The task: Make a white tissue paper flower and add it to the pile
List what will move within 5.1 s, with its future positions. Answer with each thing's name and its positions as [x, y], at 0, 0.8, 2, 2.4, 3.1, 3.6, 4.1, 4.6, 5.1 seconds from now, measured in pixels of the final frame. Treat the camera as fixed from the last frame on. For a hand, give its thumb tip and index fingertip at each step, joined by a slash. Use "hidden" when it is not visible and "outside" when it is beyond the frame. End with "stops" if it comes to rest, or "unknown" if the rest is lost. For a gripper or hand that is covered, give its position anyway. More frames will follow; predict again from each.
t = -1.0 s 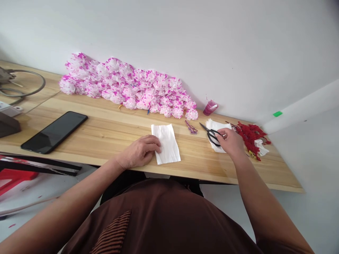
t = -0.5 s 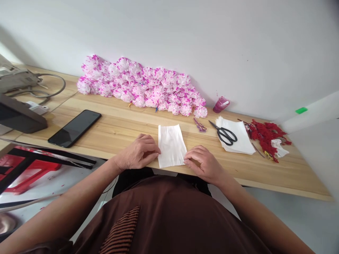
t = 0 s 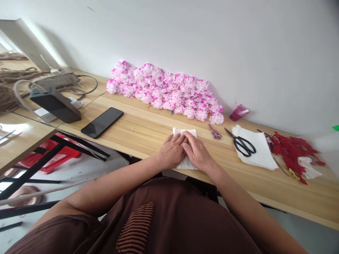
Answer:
white tissue paper sheet: [184, 148] [182, 148] [179, 153] [189, 163] [184, 154] [184, 153] [183, 152] [184, 154] [191, 153]
left hand: [187, 151]/[189, 140] [179, 141]/[177, 129] [169, 170]/[173, 169] [184, 138]/[178, 140] [186, 147]/[188, 136] [182, 146]/[182, 133] [180, 134]/[176, 129] [183, 136]/[183, 130] [181, 131]/[178, 131]
right hand: [183, 144]/[182, 132] [182, 143]/[185, 131] [190, 178]/[186, 171] [208, 148]/[208, 153] [185, 150]/[188, 136] [187, 153]/[195, 138] [194, 140]/[194, 133] [184, 135]/[185, 134] [198, 136]/[199, 139]

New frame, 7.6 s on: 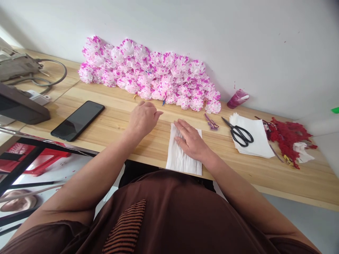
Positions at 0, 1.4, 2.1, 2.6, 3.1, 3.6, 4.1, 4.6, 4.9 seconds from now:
white tissue paper sheet: [185, 150] [183, 154] [183, 152] [185, 150] [185, 149] [182, 146] [181, 144] stops
left hand: [161, 112]/[160, 113] [169, 170]/[172, 168] [172, 146]/[169, 146] [174, 142]/[170, 139] [174, 146]/[169, 141] [168, 140]/[167, 141] [166, 136]/[165, 137] stops
right hand: [177, 136]/[175, 121] [193, 175]/[193, 165] [197, 168]/[196, 152] [195, 166]/[196, 167] [198, 160]/[200, 163] [197, 150]/[198, 152] [190, 148]/[197, 154] stops

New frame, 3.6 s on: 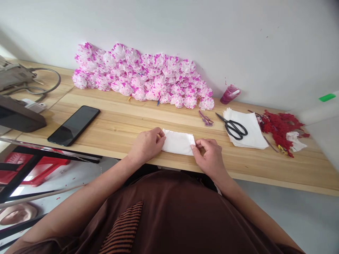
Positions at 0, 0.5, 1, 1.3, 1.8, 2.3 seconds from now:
left hand: [164, 138]/[163, 139] [162, 134]/[161, 136] [161, 133]/[160, 135] stops

